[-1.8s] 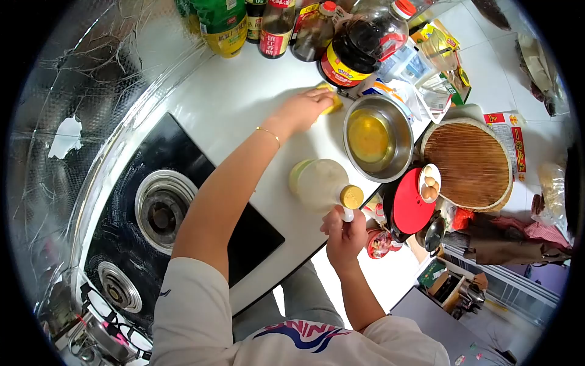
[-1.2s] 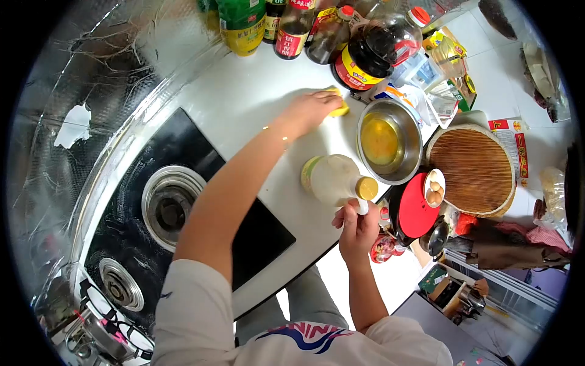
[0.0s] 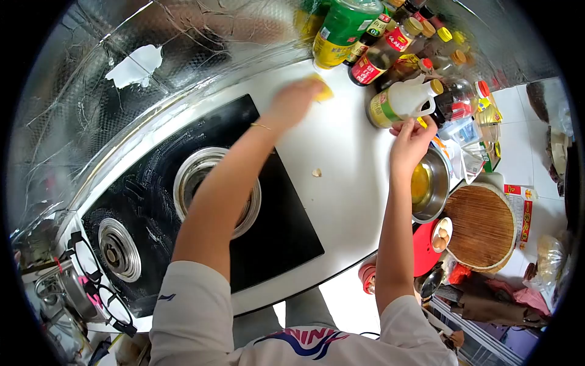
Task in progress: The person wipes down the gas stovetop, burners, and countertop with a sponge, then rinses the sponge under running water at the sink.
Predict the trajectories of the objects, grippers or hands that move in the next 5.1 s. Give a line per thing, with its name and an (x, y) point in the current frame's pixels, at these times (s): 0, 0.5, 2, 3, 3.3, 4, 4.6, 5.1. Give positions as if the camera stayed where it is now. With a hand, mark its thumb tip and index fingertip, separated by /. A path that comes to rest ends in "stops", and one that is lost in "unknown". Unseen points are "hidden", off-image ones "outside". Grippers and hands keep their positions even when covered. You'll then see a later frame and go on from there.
yellow sponge: (320, 89) (356, 97) (289, 49) outside (291, 22) (281, 6) (270, 24) outside
white plastic jug with gold cap: (400, 102) (405, 121) stops
left hand: (311, 96)/(320, 89) (345, 99)/(351, 92) (281, 66)/(292, 54) (250, 22)/(276, 2) (271, 44)/(293, 29) (260, 33)/(288, 12) (247, 46)/(271, 30) outside
right hand: (410, 118)/(419, 115) (349, 175)/(355, 161) (345, 179)/(347, 166) (345, 179)/(343, 171) stops

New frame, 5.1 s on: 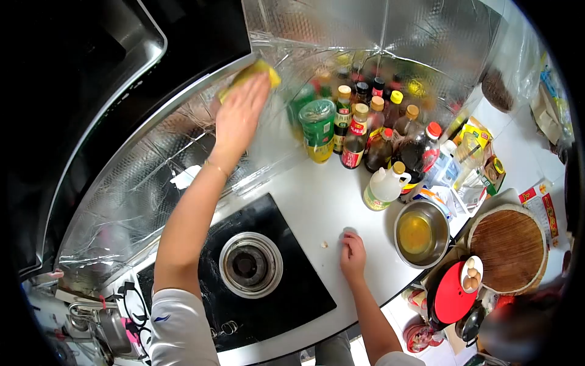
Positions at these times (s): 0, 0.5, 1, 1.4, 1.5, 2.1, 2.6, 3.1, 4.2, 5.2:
yellow sponge: (253, 79) (283, 12) (263, 94) (261, 163) (259, 160) (313, 179) (288, 191) (266, 212) (283, 251) (240, 235)
left hand: (255, 105)/(268, 77) (291, 38)/(295, 9) (265, 119)/(268, 93) (259, 181)/(268, 168) (263, 179)/(271, 168) (308, 193)/(316, 182) (290, 204)/(286, 201) (266, 223)/(265, 213) (276, 251)/(284, 247) (236, 242)/(237, 240)

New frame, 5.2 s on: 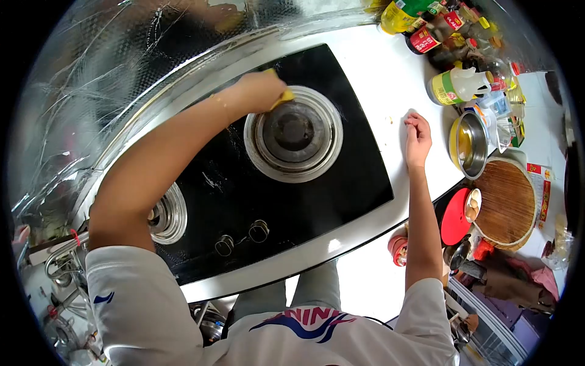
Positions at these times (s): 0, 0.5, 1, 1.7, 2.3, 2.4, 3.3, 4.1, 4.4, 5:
yellow sponge: (280, 91) (297, 83) (275, 91) (270, 154) (295, 178) (279, 177) (259, 181) (340, 129) (321, 163) (335, 152)
left hand: (272, 100)/(272, 99) (287, 98)/(291, 96) (273, 99)/(273, 97) (266, 157)/(263, 154) (297, 172)/(298, 188) (284, 171)/(287, 186) (242, 163)/(241, 133) (239, 163)/(240, 138) stops
right hand: (410, 125)/(407, 121) (410, 125)/(406, 121) (410, 124)/(407, 121) (323, 199)/(320, 189) (307, 203)/(306, 190) (288, 201)/(290, 187) (262, 190)/(273, 172) (330, 150)/(334, 138) (315, 179)/(317, 164) (324, 173)/(327, 158)

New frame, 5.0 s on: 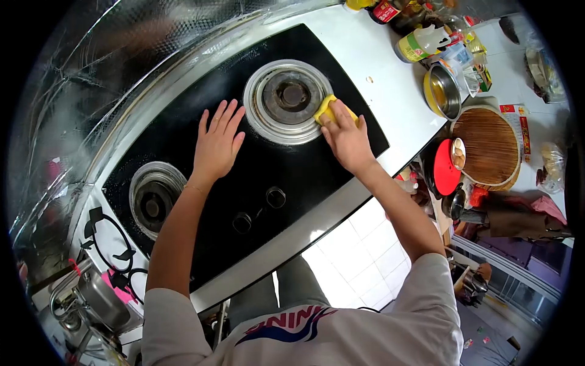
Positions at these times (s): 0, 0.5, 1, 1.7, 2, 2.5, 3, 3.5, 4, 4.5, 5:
yellow sponge: (331, 110) (332, 95) (301, 60) (267, 65) (320, 76) (310, 130) (251, 109) (233, 122) (183, 167) (160, 157) (166, 162)
left hand: (241, 133)/(242, 108) (240, 133)/(242, 108) (240, 132)/(241, 107) (248, 135)/(250, 110) (254, 138)/(254, 113) (254, 137)/(253, 112) (239, 127)/(227, 106) (196, 111)/(201, 106) (129, 155)/(132, 145) (123, 188)/(123, 178) (122, 197)/(121, 181)
right hand: (325, 130)/(324, 117) (328, 113)/(326, 100) (309, 72)/(303, 68) (278, 71)/(274, 75) (316, 71)/(312, 75) (305, 150)/(303, 130) (238, 129)/(253, 104) (229, 141)/(234, 123) (186, 176)/(180, 154) (164, 166)/(155, 146) (170, 167)/(159, 149)

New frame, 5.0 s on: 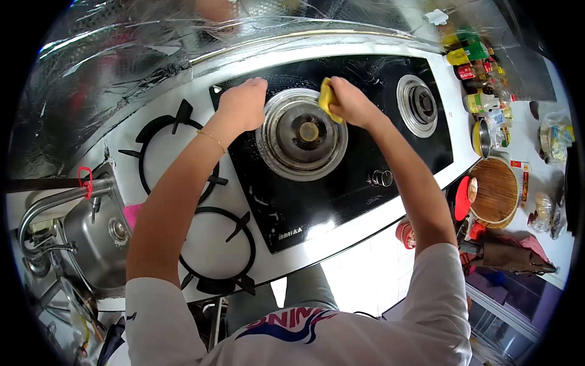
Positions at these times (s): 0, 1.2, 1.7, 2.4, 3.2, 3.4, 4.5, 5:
yellow sponge: (328, 99) (341, 145) (277, 171) (349, 163) (328, 175) (310, 178) (250, 131) (285, 164)
left hand: (256, 105)/(258, 89) (257, 142)/(260, 107) (251, 136)/(264, 114) (337, 190)/(346, 171) (322, 190)/(325, 167) (307, 196)/(313, 168) (264, 150)/(272, 136) (278, 178)/(288, 168)
right hand: (330, 105)/(328, 84) (339, 160)/(342, 141) (272, 182)/(285, 165) (350, 179)/(351, 165) (347, 210)/(349, 195) stops

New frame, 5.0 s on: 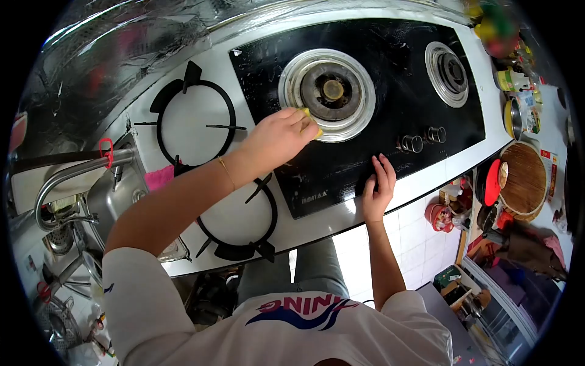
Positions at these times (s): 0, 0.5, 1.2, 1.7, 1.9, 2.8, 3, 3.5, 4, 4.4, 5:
yellow sponge: (308, 122) (283, 61) (282, 88) (282, 102) (287, 121) (278, 102) (284, 126) (277, 110) (276, 88) (282, 95) (287, 94)
left hand: (301, 136)/(311, 126) (287, 80)/(299, 73) (282, 96)/(293, 80) (281, 113)/(295, 93) (287, 128)/(300, 109) (275, 114)/(294, 92) (293, 139)/(309, 119) (283, 119)/(296, 97) (286, 98)/(298, 81) (288, 99)/(299, 85) (287, 96)/(290, 90)
right hand: (376, 178)/(374, 158) (373, 178)/(374, 158) (375, 177)/(373, 157) (375, 177)/(373, 156) (375, 176)/(373, 156) (372, 175)/(375, 155) (338, 160)/(336, 138) (320, 148)/(329, 123) stops

